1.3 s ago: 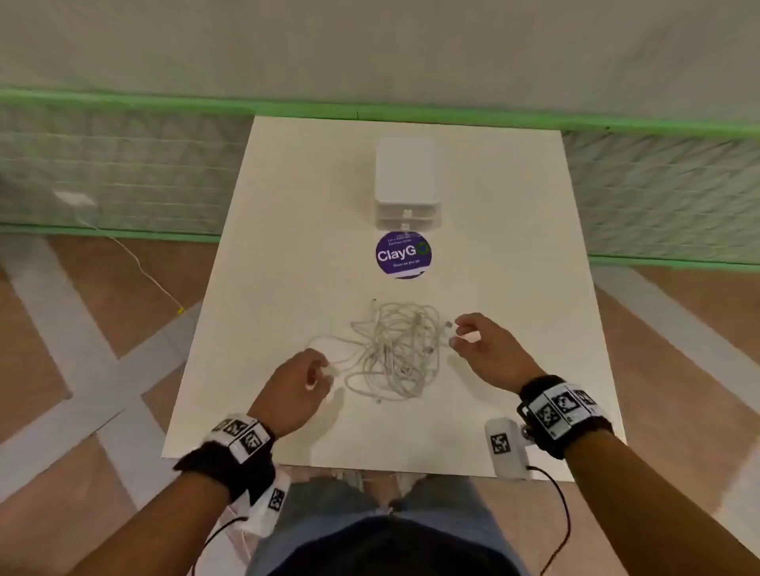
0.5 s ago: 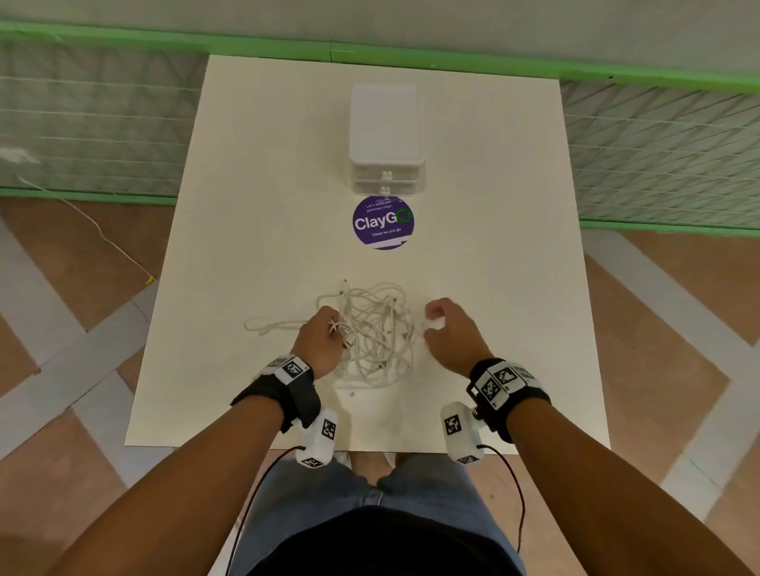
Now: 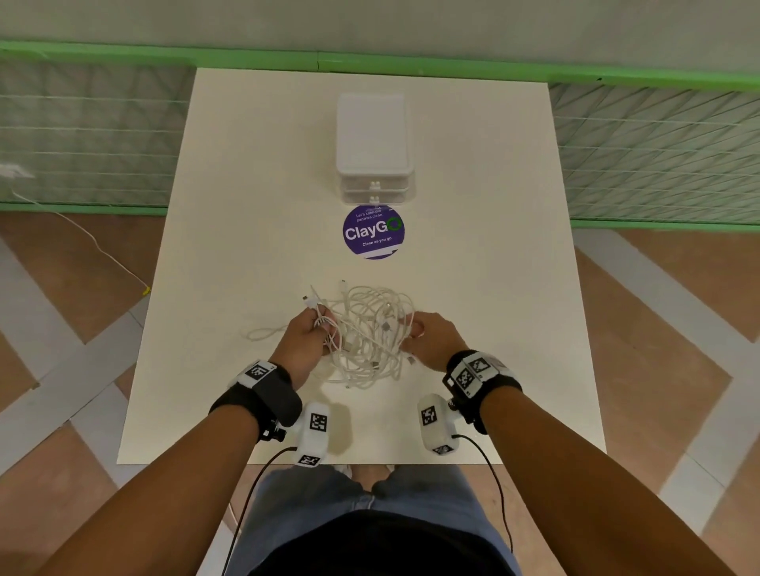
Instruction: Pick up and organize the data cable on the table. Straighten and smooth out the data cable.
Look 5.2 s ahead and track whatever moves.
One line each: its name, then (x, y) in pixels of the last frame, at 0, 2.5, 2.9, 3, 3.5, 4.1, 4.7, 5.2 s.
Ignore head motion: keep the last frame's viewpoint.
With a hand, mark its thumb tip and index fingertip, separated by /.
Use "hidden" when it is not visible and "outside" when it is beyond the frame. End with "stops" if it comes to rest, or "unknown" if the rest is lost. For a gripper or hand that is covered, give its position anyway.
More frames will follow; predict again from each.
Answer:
bunch of white data cables: (367, 333) hidden hidden hidden (372, 309) (360, 312) (344, 296) hidden

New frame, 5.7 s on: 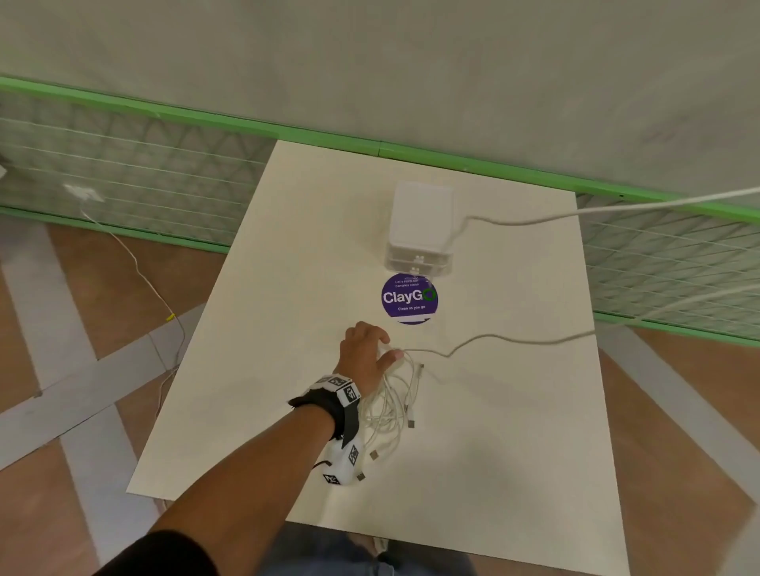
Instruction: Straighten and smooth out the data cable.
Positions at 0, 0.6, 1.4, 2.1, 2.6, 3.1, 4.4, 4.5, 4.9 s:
bunch of white data cables: hidden hidden (400, 397) (405, 406) (420, 392) hidden hidden hidden (454, 390)

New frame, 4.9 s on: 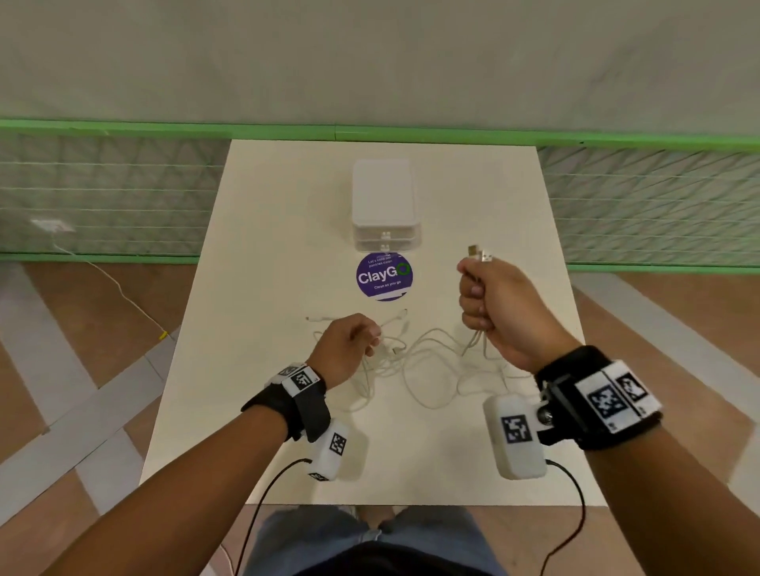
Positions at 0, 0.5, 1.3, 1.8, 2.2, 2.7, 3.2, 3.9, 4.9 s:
bunch of white data cables: (427, 354) (420, 344) (411, 334) hidden hidden hidden hidden (426, 332) (432, 320)
left hand: (373, 330)/(376, 342) (385, 327)/(389, 332) (433, 331)/(432, 328) unknown
right hand: (468, 266)/(466, 272) (428, 290)/(428, 308) (424, 255)/(417, 278) unknown

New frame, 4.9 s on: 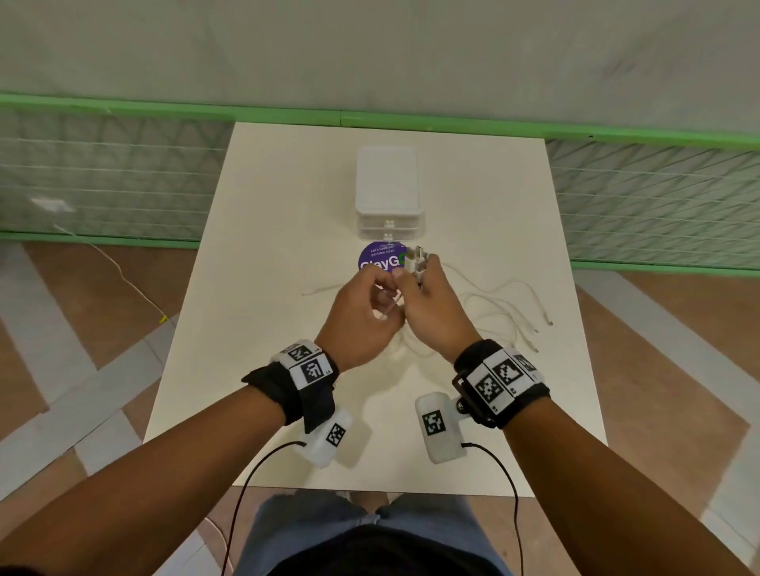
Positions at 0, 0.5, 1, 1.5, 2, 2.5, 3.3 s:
bunch of white data cables: (433, 309) (433, 271) hidden hidden hidden hidden (413, 313)
left hand: (404, 308)/(395, 290) (428, 274)/(440, 288) unknown
right hand: (400, 267)/(404, 270) (463, 205)/(461, 217) unknown

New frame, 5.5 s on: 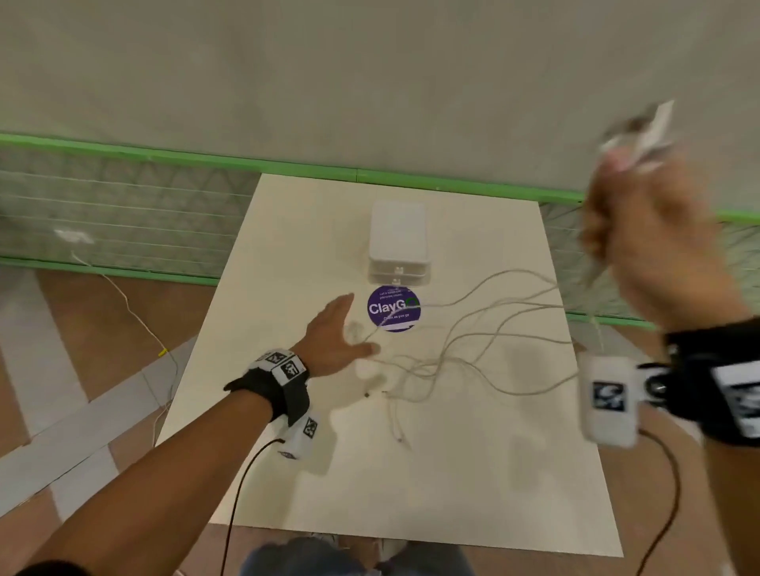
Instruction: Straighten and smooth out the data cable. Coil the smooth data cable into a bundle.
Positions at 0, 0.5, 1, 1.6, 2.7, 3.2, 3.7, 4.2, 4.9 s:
bunch of white data cables: hidden (415, 347) (418, 360) (419, 364) (411, 345) (406, 341) (423, 303) (379, 289) (357, 315)

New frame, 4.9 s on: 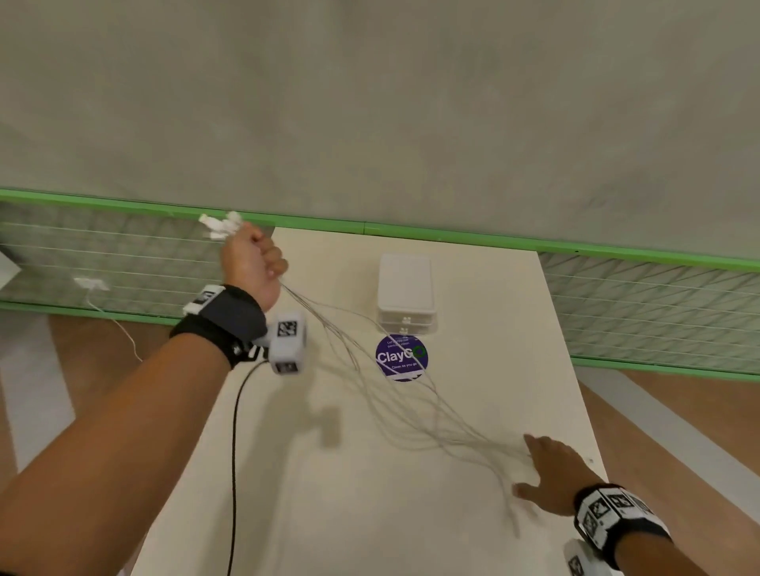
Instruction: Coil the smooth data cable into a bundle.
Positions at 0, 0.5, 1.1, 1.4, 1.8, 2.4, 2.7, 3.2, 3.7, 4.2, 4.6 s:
bunch of white data cables: (368, 368) (362, 341) (377, 337) (387, 343) (386, 334) (365, 316) (372, 324) (368, 324) (357, 334) (390, 345) (360, 317)
left hand: (261, 241)/(253, 243) (317, 245)/(315, 263) (312, 278)/(310, 303) (376, 328)/(391, 366) (393, 339)/(383, 386) (362, 302)/(360, 332) (411, 314)/(400, 336) (354, 289)/(368, 313) (354, 281)/(342, 312) (401, 355)/(383, 379) (360, 318)/(347, 340)
right hand: (510, 481)/(530, 437) (356, 339)/(353, 348) (430, 330)/(430, 357) (421, 292)/(424, 320) (420, 294)/(419, 317) (410, 331)/(412, 353) (400, 350)/(384, 355) (397, 345)/(408, 365) (436, 345)/(427, 366) (405, 340)/(413, 362) (427, 344)/(430, 358)

